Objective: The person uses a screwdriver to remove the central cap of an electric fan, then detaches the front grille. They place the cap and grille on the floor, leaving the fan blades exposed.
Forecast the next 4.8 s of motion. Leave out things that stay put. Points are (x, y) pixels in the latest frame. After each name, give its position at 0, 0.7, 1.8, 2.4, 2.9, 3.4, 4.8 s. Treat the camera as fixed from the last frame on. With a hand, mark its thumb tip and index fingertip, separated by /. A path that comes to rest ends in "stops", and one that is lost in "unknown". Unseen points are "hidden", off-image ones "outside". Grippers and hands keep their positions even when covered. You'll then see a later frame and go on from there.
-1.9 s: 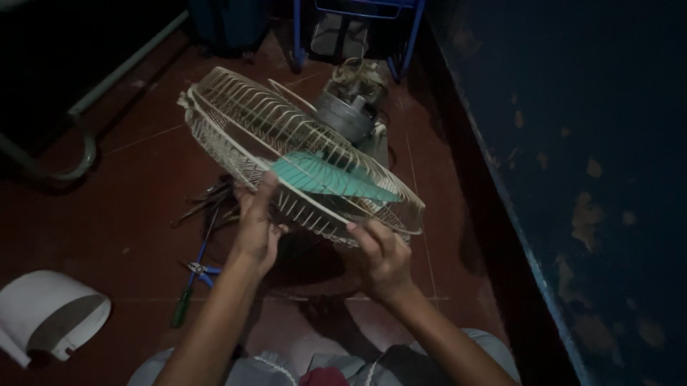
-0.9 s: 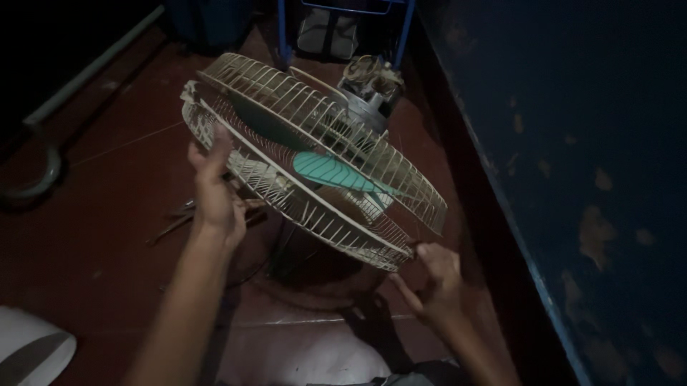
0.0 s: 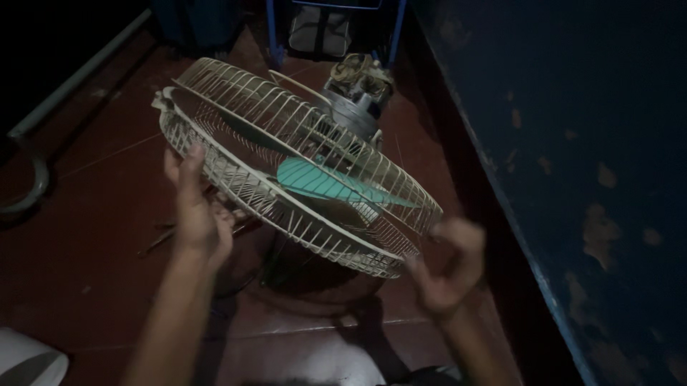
round white wire front grille: (270, 202) (270, 199) (334, 207) (369, 206) (386, 206) (375, 222) (395, 236)
electric fan with teal blades: (324, 155) (318, 155) (368, 147) (378, 149) (392, 146) stops
left hand: (198, 153)/(181, 139) (199, 149)/(177, 148) (260, 194)/(183, 142) (307, 241)/(264, 187) (259, 202)/(262, 194) (260, 201)/(257, 212) (263, 206)/(274, 204)
right hand: (409, 254)/(437, 225) (390, 209)/(385, 148) (481, 202)/(484, 140) (472, 194)/(490, 144) (512, 181)/(526, 160) (502, 200)/(484, 181) (490, 262)/(502, 258)

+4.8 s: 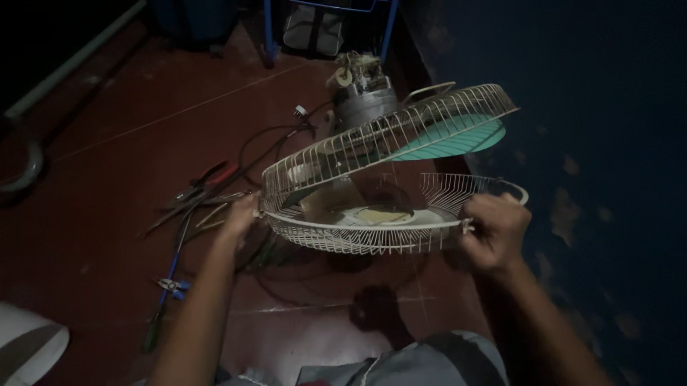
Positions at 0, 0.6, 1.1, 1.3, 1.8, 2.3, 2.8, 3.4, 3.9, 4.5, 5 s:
round white wire front grille: (384, 219) (382, 208) (380, 205) (371, 213) (362, 233) (293, 277) (179, 309) (35, 331) outside outside outside
white plastic motor cap: (24, 343) (24, 343) (24, 343) (24, 343) (24, 343) (24, 343) (24, 343) (24, 343) (24, 343) (10, 364) outside
left hand: (259, 198)/(269, 197) (263, 198)/(269, 198) (260, 200)/(264, 197) (256, 206)/(266, 205) (258, 248)/(263, 256) (159, 288)/(161, 292) (38, 333)/(46, 330) outside outside outside outside
right hand: (466, 229)/(476, 228) (451, 219)/(476, 219) (448, 208)/(476, 209) (432, 218)/(454, 216) (386, 268)/(428, 261) (316, 308)/(362, 289) (245, 341)/(282, 311) (187, 370)/(215, 331) (177, 376)/(162, 366) (138, 325)/(129, 312) (112, 347)/(91, 338)

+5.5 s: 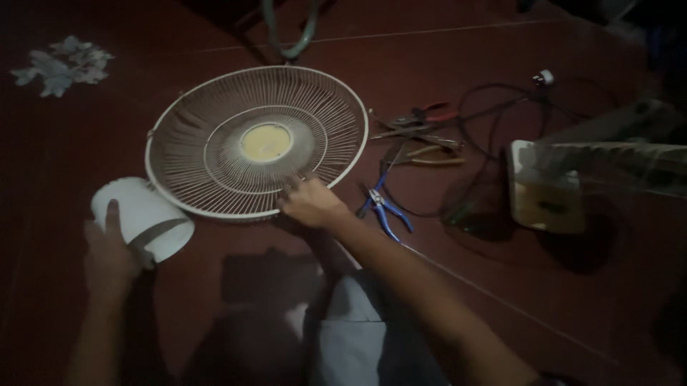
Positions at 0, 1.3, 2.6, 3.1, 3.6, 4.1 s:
round white wire front grille: (264, 143) (233, 146) (239, 148) stops
electric fan with teal blades: (649, 169) (649, 169) outside (648, 205) (667, 207) (619, 149)
white plastic motor cap: (142, 219) (130, 254) hidden hidden hidden hidden
left hand: (149, 251)/(111, 203) (237, 230)/(230, 228) (556, 174)/(578, 141) (545, 153)/(551, 142) (538, 180)/(554, 144) (540, 191)/(537, 157)
right hand: (292, 208)/(291, 203) (321, 216)/(316, 183) (548, 239)/(558, 239) (556, 221)/(546, 220) (550, 270)/(544, 265) (676, 329)/(677, 339)

